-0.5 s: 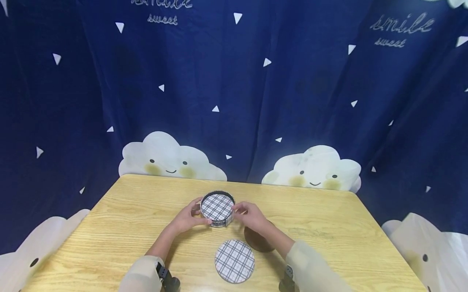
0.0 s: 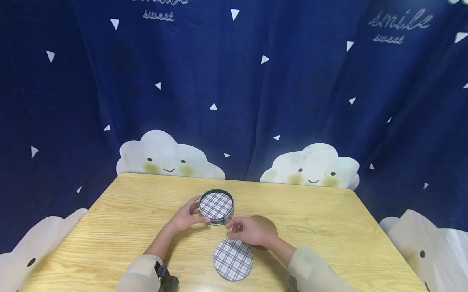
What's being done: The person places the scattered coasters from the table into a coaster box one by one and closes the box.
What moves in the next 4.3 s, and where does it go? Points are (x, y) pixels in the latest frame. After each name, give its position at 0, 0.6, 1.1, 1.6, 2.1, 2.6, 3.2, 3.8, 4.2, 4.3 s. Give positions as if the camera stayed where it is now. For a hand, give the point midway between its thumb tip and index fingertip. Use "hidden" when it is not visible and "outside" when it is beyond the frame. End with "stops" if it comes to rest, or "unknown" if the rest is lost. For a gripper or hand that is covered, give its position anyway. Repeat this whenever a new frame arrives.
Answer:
plaid round coaster: (233, 260) (233, 259) (233, 260) (233, 258) (236, 259) (236, 246) (234, 229) (231, 214) (228, 208) (226, 208)
right hand: (230, 232) (229, 245) (231, 246) (231, 242) (234, 239) (239, 228) (240, 213) (240, 201) (239, 197) (238, 196)

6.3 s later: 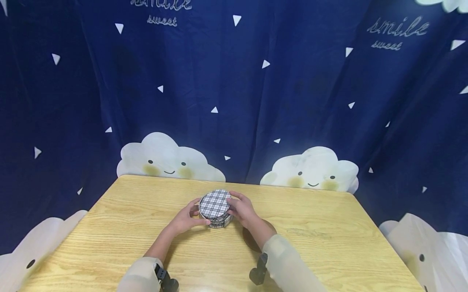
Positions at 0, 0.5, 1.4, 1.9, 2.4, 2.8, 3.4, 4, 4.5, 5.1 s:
right hand: (231, 195) (230, 197) (231, 201) (231, 203) (232, 205) (240, 208) (251, 223) (250, 231) stops

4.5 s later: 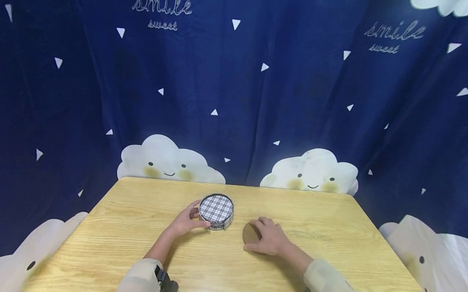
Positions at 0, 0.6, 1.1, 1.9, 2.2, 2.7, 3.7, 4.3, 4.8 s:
brown round lid: (259, 236) (258, 234) (254, 228) (244, 218) (240, 216) (232, 209) (215, 207) stops
right hand: (249, 234) (249, 232) (245, 226) (236, 217) (232, 215) (224, 208) (208, 207) stops

